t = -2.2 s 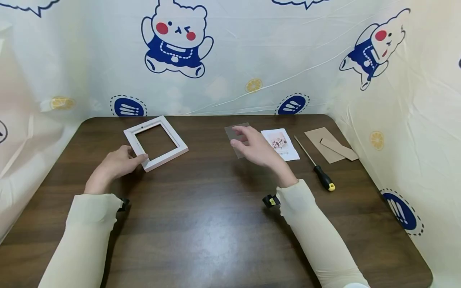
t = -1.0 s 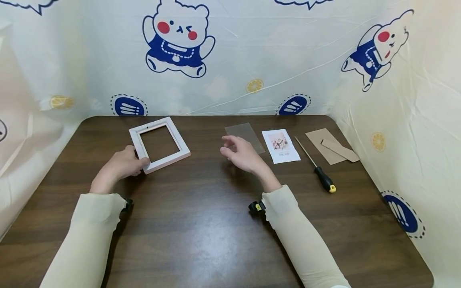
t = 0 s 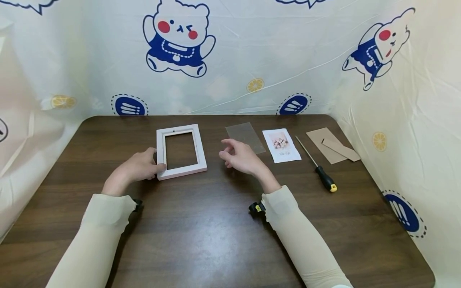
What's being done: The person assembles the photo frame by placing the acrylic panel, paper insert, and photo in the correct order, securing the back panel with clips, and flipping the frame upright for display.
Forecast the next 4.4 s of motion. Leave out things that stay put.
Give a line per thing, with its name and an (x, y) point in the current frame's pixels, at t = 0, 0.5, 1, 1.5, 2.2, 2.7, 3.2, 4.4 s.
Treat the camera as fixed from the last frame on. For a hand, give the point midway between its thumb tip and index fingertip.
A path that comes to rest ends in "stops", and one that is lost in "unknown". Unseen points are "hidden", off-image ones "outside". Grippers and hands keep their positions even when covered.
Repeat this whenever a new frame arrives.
white photo frame: (181, 150) (191, 154) (200, 157) (205, 159) (209, 162) stops
left hand: (153, 162) (164, 162) (173, 164) (178, 166) (182, 170) stops
right hand: (213, 147) (213, 152) (214, 156) (217, 160) (220, 165) (220, 165) (236, 146) (235, 152)

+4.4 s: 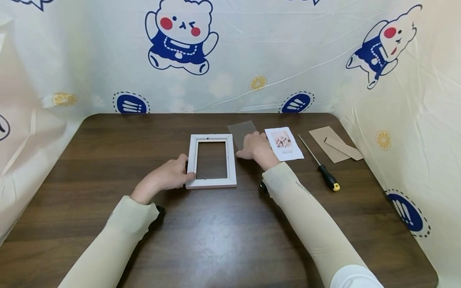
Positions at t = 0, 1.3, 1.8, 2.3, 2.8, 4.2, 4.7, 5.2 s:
clear acrylic panel: (247, 138) (257, 134) (238, 135) (222, 140) (215, 151) (213, 157) stops
right hand: (238, 151) (255, 133) (242, 135) (222, 146) (216, 154) (216, 153) (216, 151) (213, 157)

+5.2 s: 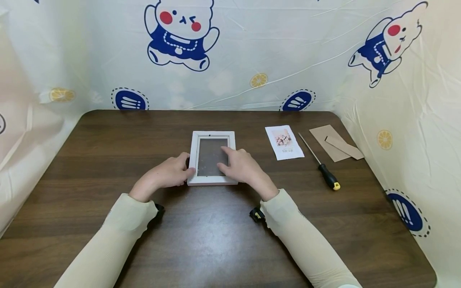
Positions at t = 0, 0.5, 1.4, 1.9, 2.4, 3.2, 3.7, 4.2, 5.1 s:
printed paper photo: (284, 142) (284, 142) (284, 142) (284, 142) (282, 141) (282, 143) (281, 143) (278, 140) (277, 132)
right hand: (213, 155) (213, 159) (215, 158) (250, 137) (270, 140) (271, 147) (271, 149) (274, 141) (278, 132)

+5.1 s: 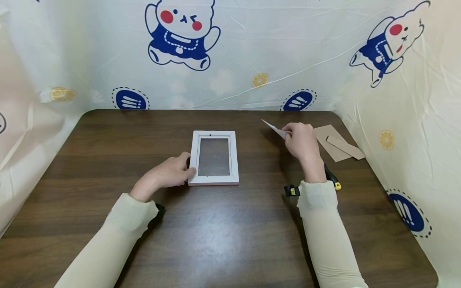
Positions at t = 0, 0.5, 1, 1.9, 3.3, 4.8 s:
printed paper photo: (278, 132) (261, 127) (248, 121) (225, 136) (215, 153) (213, 155)
right hand: (279, 132) (273, 131) (257, 132) (230, 146) (223, 159) (222, 161)

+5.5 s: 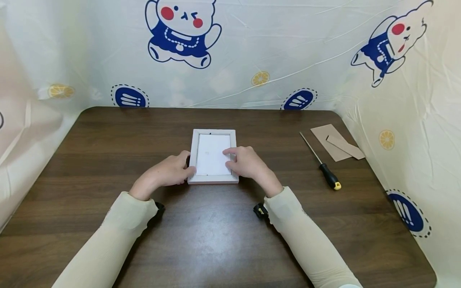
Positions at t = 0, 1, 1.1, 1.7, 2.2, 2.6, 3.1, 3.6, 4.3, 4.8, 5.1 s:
brown back panel with stand: (334, 142) (334, 142) (334, 142) (333, 142) (333, 142) (333, 143) (334, 141) (333, 137) (313, 117) (265, 120) (240, 130)
right hand: (218, 158) (275, 128) (286, 126) (329, 136) (332, 145) (334, 143) (336, 138) (339, 130) (316, 108) (270, 113) (246, 125)

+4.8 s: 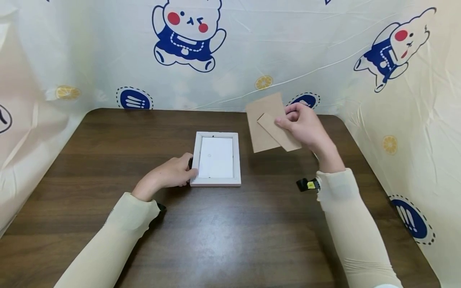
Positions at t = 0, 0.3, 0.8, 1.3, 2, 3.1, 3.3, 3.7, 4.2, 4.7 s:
brown back panel with stand: (269, 123) (244, 133) (223, 145) (218, 153) (215, 155) stops
right hand: (273, 117) (249, 128) (228, 140) (223, 148) (220, 149) (220, 148) (219, 149) stops

